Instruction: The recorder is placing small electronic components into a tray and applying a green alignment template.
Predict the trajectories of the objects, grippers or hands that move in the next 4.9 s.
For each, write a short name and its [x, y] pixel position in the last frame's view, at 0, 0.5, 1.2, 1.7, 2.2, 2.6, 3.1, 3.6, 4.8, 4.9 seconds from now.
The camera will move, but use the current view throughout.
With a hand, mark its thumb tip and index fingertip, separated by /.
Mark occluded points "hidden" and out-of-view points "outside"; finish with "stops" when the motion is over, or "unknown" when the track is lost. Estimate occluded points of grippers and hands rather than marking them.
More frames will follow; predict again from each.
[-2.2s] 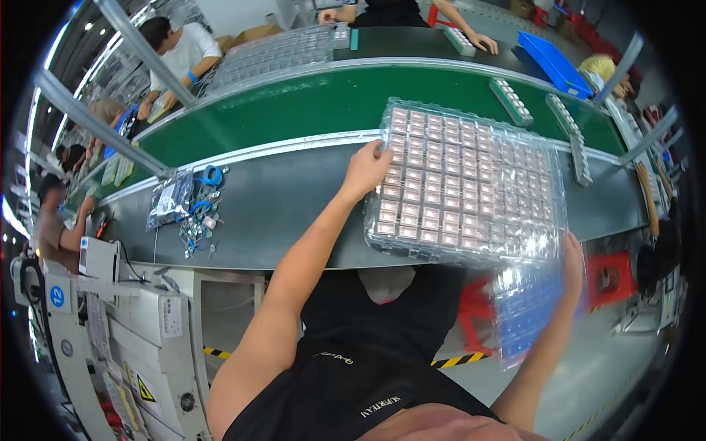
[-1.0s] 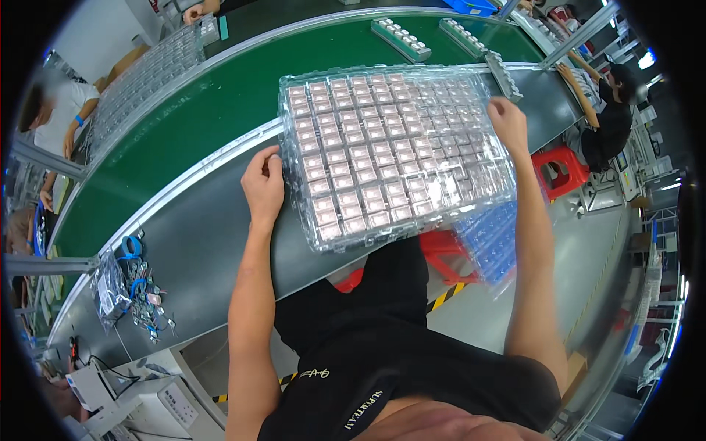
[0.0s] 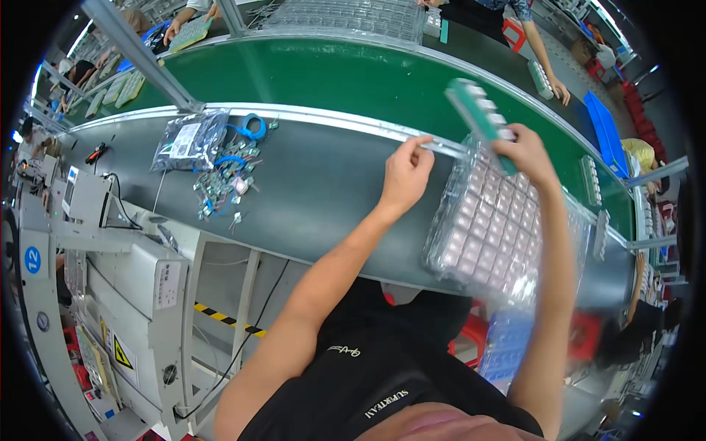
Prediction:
white slotted component fixture: [483, 119] [370, 205] stops
green template strip: hidden [356, 200] [349, 202] [335, 196] stops
small pale pink component: hidden hidden [357, 231] [352, 229] [339, 210] [518, 257] [520, 270] [526, 262] hidden hidden
small pale pink component: hidden hidden [372, 234] [366, 231] [427, 237] [525, 281] [517, 285] [519, 276] hidden hidden
left hand: [424, 151]/[427, 143] [359, 189]/[355, 180] [352, 186]/[349, 178] [351, 238]/[350, 224] [340, 214]/[340, 201] [521, 265]/[522, 254] [520, 274]/[523, 269] [525, 252]/[527, 248] [364, 221]/[358, 210] [359, 218]/[355, 207]
right hand: [494, 147]/[502, 138] [370, 229]/[388, 211] [392, 231]/[403, 212] [366, 243]/[374, 229] [429, 251]/[436, 239] [522, 284]/[530, 284] [522, 294]/[526, 290] [526, 281]/[527, 275] [374, 220]/[381, 210] [375, 224]/[382, 211]

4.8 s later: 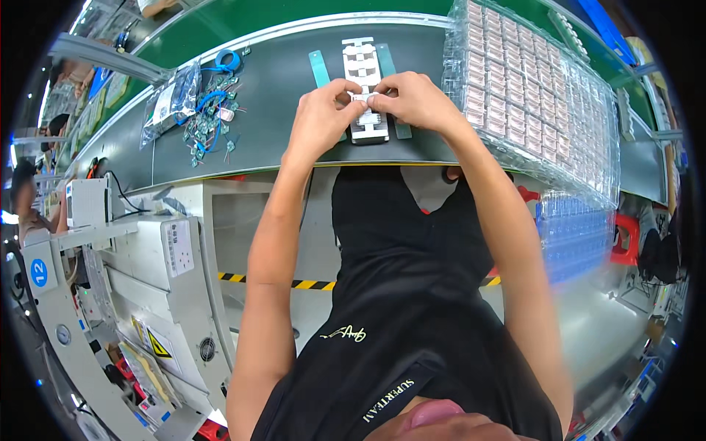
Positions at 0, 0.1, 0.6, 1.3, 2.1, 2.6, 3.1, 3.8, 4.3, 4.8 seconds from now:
small pale pink component: [359, 100] [356, 98] [328, 93] [329, 85] [367, 101] [464, 96] [553, 143] [568, 158] [572, 164] [577, 161]
small pale pink component: [372, 100] [372, 95] [372, 96] [379, 96] [377, 95] [504, 135] [560, 155] [572, 171] hidden hidden
left hand: [363, 101]/[354, 94] [357, 99]/[351, 92] [312, 85]/[322, 76] [320, 84]/[328, 88] [374, 104]/[368, 102] [454, 105]/[449, 99] [550, 146]/[541, 144] [563, 157]/[557, 149] [569, 151]/[563, 147] [567, 160]/[569, 156]
right hand: [375, 98]/[381, 91] [377, 101]/[383, 91] [376, 97]/[381, 90] [386, 97]/[387, 87] [388, 96]/[385, 85] [491, 147]/[506, 134] [539, 158]/[558, 160] [562, 179]/[579, 180] [553, 213]/[568, 211] [548, 210]/[559, 206]

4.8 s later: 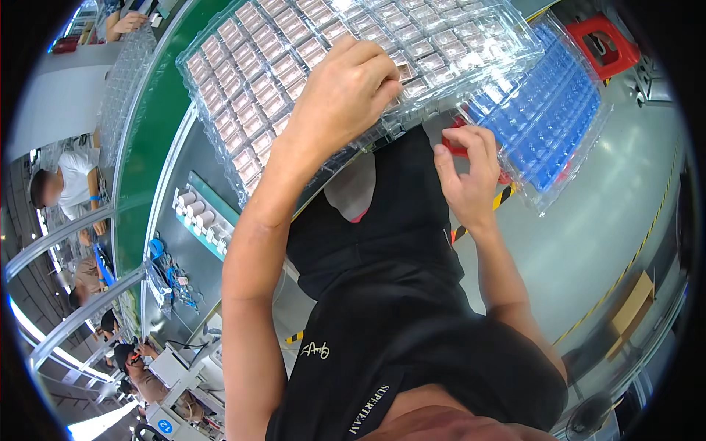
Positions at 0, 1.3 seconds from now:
small pale pink component: [403, 74] [394, 94]

